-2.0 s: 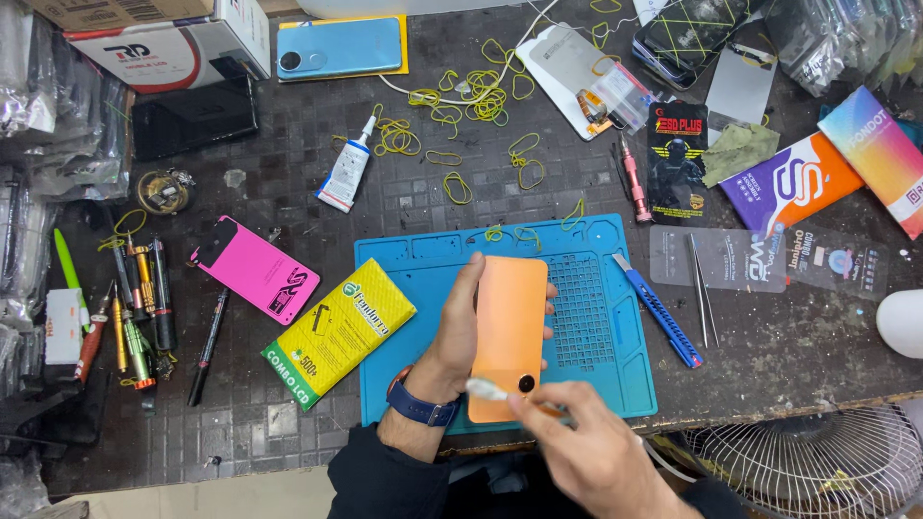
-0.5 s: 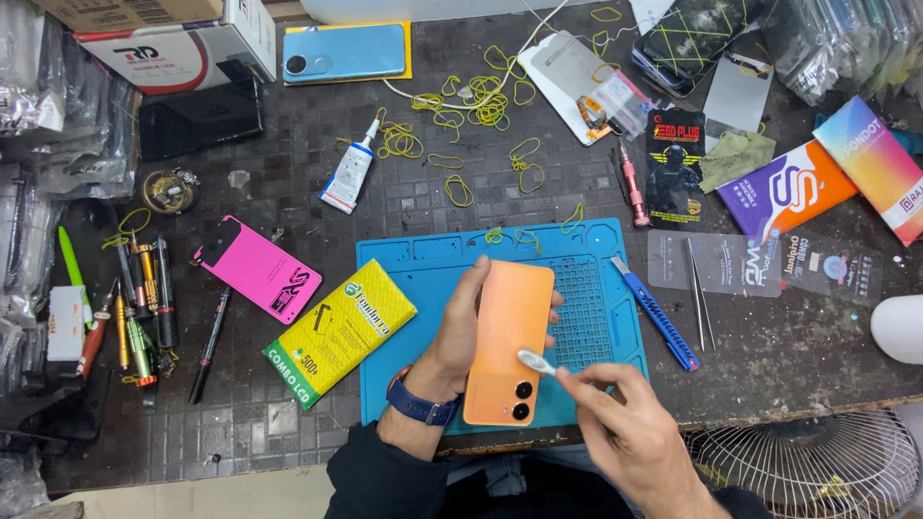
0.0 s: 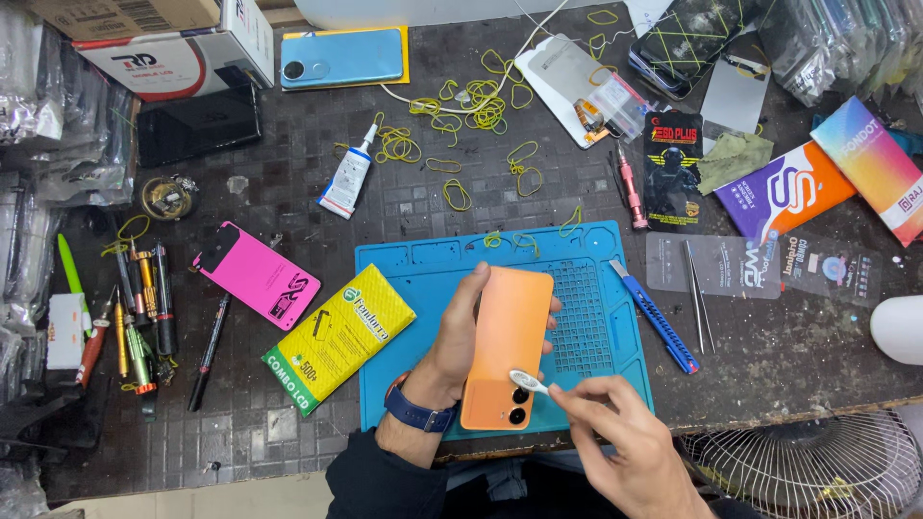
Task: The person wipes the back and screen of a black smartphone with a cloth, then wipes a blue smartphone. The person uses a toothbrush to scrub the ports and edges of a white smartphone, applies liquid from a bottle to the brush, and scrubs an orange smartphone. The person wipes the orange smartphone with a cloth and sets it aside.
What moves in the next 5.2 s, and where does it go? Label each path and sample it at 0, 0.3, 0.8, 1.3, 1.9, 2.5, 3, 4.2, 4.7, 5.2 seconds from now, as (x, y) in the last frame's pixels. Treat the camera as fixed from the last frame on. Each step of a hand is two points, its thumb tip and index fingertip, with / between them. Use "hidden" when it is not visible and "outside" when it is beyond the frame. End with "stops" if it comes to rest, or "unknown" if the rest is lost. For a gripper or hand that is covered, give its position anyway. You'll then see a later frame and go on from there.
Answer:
orange smartphone: (508, 347) (511, 350) (518, 358) (518, 358) (510, 343) (509, 339) (533, 336) (513, 354) (506, 363) (505, 362)
orange and white toothbrush: (571, 399) (558, 438) (565, 340) (617, 285) (606, 295) stops
left hand: (480, 262)/(548, 288) (477, 263)/(549, 292) (487, 267)/(567, 304) (515, 294)/(570, 305) (479, 264)/(545, 280) (472, 262)/(542, 280) (477, 274)/(526, 264) (467, 260)/(511, 297) (459, 260)/(508, 303) (460, 260)/(508, 302)
right hand: (572, 421)/(556, 382) (567, 451)/(545, 421) (569, 366)/(554, 333) (622, 310)/(614, 272) (498, 438)/(491, 364) (513, 431)/(515, 380) (549, 397)/(558, 349) (505, 404)/(521, 333) (494, 423)/(519, 352) (491, 423)/(517, 354)

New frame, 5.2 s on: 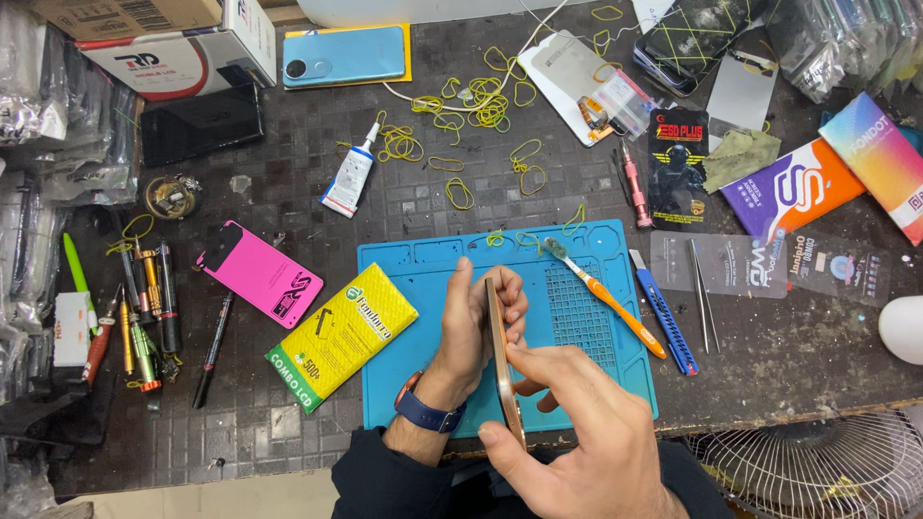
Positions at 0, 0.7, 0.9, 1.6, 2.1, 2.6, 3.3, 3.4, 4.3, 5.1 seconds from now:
orange smartphone: (503, 360) (503, 357) (502, 355) (567, 322) (551, 302) (495, 310) (517, 315) (519, 317) (527, 338) (529, 346)
green cleaning cloth: (740, 156) (740, 156) (740, 156) (740, 156) (740, 156) (740, 156) (742, 141) (758, 129) (494, 375) (575, 261)
left hand: (459, 258)/(507, 300) (457, 257)/(503, 300) (457, 257)/(501, 299) (463, 259)/(510, 262) (492, 286)/(513, 234) (416, 262)/(498, 238) (442, 248)/(546, 248) (444, 249)/(547, 252) (445, 260)/(558, 275) (464, 261)/(576, 283)
right hand: (488, 422)/(514, 353) (488, 422)/(511, 340) (488, 419)/(509, 341) (639, 324)/(632, 278) (609, 340)/(611, 298) (580, 360)/(562, 336) (742, 150)/(760, 142) (756, 142)/(772, 129) (509, 384)/(494, 374) (589, 286)/(586, 264)

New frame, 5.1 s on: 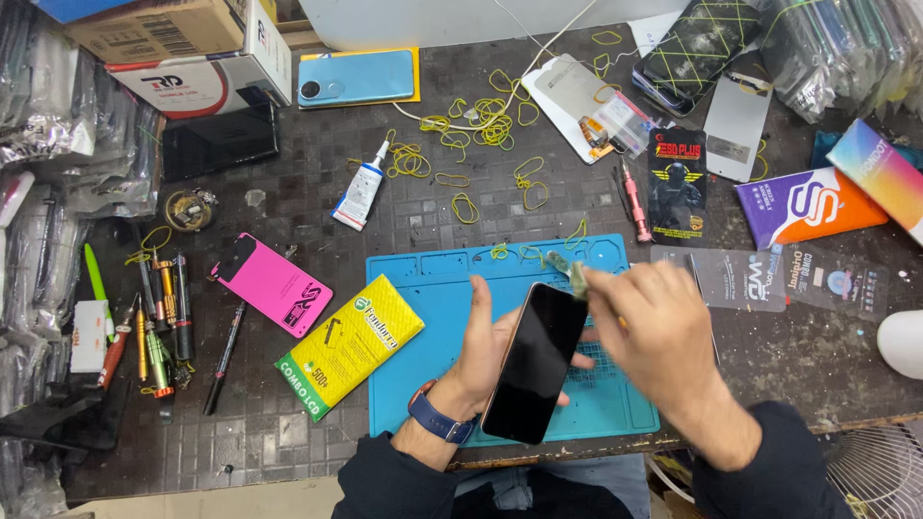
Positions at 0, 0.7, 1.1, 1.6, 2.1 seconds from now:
orange smartphone: (535, 362) (529, 360) (534, 335) (487, 261) (323, 107)
green cleaning cloth: (580, 280) (689, 239) stops
left hand: (472, 277)/(580, 301) (519, 306)/(568, 293) (508, 296)/(537, 276) (456, 260)/(466, 237) (297, 117)/(302, 109)
right hand: (594, 303)/(591, 283) (669, 342)/(716, 291) (570, 390)/(557, 363) (599, 392)/(599, 365) (573, 404)/(579, 388)

